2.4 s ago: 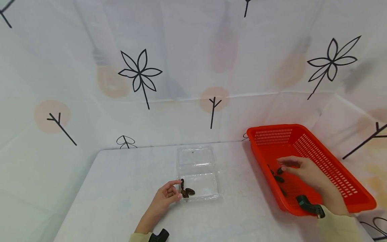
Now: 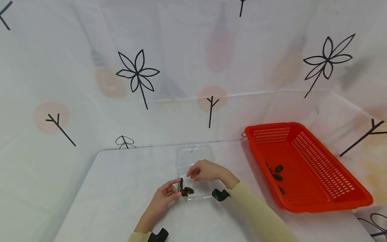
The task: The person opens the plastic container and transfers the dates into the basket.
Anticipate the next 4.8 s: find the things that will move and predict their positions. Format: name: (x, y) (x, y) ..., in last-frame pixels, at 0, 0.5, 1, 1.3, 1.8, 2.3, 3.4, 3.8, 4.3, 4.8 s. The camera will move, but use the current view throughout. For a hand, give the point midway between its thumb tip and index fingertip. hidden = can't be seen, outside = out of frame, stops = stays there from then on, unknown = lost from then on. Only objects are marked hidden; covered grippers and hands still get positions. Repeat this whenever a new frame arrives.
dark brown date: (189, 190) (189, 190) (188, 190) (189, 188) (188, 186) (191, 183) (203, 175) (212, 168) (230, 159) (252, 155)
right hand: (196, 179) (194, 188) (194, 191) (195, 190) (195, 187) (197, 185) (208, 176) (217, 168) (235, 159) (258, 154)

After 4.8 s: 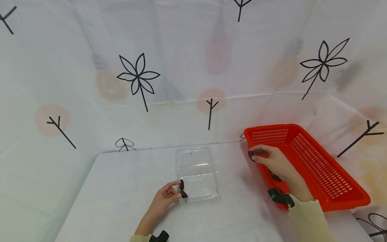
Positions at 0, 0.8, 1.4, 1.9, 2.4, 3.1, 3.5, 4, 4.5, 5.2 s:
dark brown date: (252, 156) (279, 161) (284, 168) (285, 169) (294, 192) stops
right hand: (257, 155) (285, 162) (290, 168) (291, 169) (291, 168) (283, 162) (272, 163) (246, 166) (211, 176) (189, 184)

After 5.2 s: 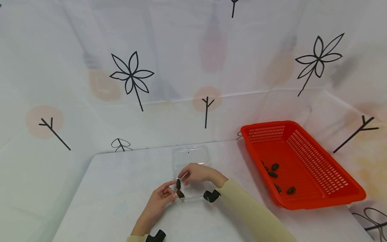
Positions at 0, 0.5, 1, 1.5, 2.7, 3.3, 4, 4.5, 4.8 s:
dark brown date: (178, 184) (179, 185) (180, 187) (182, 187) (201, 166) (232, 153) (272, 155) (279, 166) (282, 187)
right hand: (186, 183) (185, 186) (186, 188) (188, 189) (208, 168) (241, 156) (280, 159) (290, 169) (291, 172)

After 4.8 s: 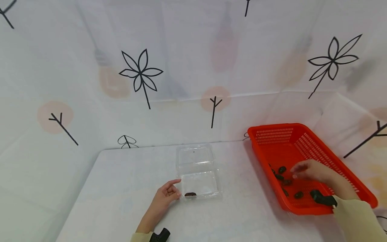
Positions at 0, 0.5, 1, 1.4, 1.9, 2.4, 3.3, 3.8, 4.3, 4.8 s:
dark brown date: (190, 194) (190, 194) (190, 194) (190, 194) (190, 194) (190, 194) (190, 196) (190, 195) (191, 188) (202, 174)
right hand: (299, 176) (289, 167) (269, 163) (247, 168) (215, 178) (198, 192) (196, 198) (195, 196) (197, 189) (207, 174)

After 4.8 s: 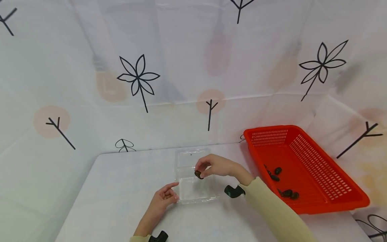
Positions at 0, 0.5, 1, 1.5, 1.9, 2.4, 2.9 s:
dark brown date: (198, 175) (221, 163) (255, 158) (284, 163) (290, 168) (290, 173) (285, 188)
right hand: (203, 175) (227, 164) (261, 158) (290, 164) (295, 169) (295, 174) (295, 174)

